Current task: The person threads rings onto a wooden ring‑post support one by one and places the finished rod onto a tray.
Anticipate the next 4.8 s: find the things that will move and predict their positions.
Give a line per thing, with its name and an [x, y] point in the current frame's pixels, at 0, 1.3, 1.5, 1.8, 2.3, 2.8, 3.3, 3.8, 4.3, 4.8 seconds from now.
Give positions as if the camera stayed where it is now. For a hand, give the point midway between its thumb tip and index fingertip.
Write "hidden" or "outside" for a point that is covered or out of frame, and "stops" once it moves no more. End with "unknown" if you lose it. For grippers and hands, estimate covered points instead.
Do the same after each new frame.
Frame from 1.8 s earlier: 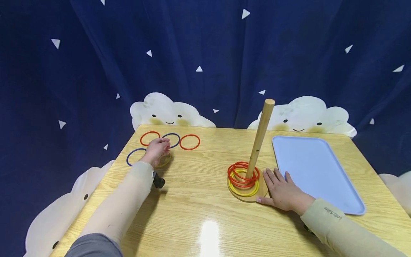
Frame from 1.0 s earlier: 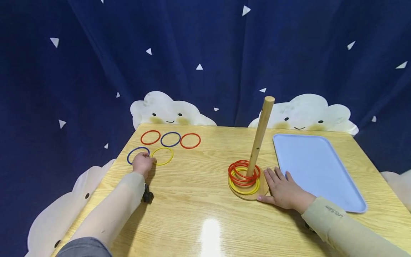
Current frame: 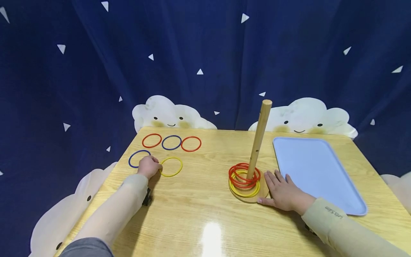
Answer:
yellow plastic ring: [171, 167] [214, 113] [228, 104] [245, 96] [261, 105] [252, 131] [249, 154] [243, 171] stops
left hand: [162, 166] [203, 115] [213, 107] [228, 101] [243, 107] [239, 130] [240, 151] [234, 166] [216, 157] [141, 135]

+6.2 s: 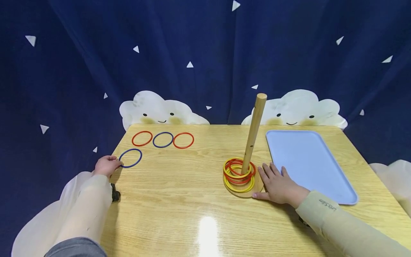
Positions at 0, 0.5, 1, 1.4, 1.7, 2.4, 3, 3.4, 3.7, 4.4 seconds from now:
blue plastic ring: [130, 158] [131, 166] [150, 155] [165, 145] [180, 132] [223, 90] [245, 86] [253, 112] [247, 140] [237, 167]

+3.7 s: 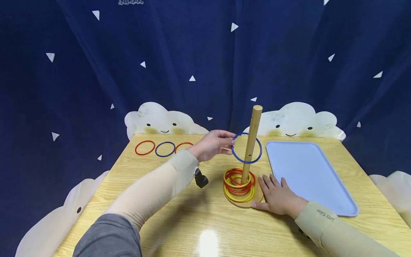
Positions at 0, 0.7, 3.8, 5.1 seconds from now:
blue plastic ring: [247, 148] [237, 175] [239, 181] [239, 181]
red plastic ring: [145, 148] [145, 148] [142, 160] [198, 101]
left hand: [237, 139] [230, 165] [135, 163] [186, 103]

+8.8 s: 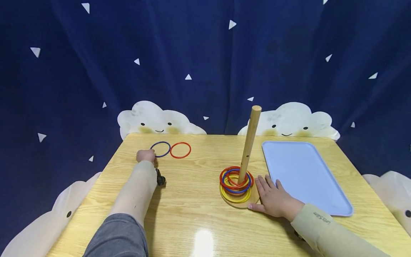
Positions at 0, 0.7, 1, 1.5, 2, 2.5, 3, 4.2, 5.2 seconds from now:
blue plastic ring: [160, 149] [160, 158] [155, 159] [154, 164] [168, 141] [191, 124] [214, 99] [251, 118] [234, 174]
left hand: [153, 151] [153, 158] [148, 161] [148, 165] [164, 141] [181, 123] [199, 98] [234, 111] [224, 165]

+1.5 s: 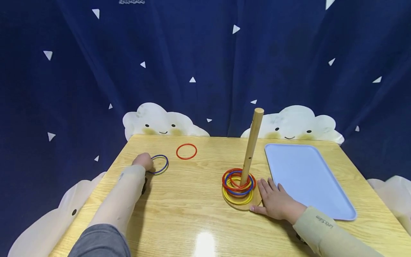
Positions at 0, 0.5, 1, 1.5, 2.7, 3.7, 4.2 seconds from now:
blue plastic ring: [158, 164] [172, 142] [194, 126] [217, 101] [253, 120] [237, 176] [238, 177]
left hand: [152, 165] [168, 142] [184, 124] [203, 100] [236, 113] [226, 167] [184, 139]

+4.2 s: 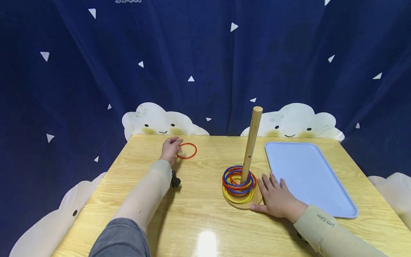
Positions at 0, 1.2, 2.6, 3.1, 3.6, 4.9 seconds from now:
red plastic ring: [187, 151] [187, 150] [181, 134] [198, 110] [228, 89] [240, 163]
left hand: [183, 139] [180, 152] [174, 133] [190, 109] [215, 90] [231, 156]

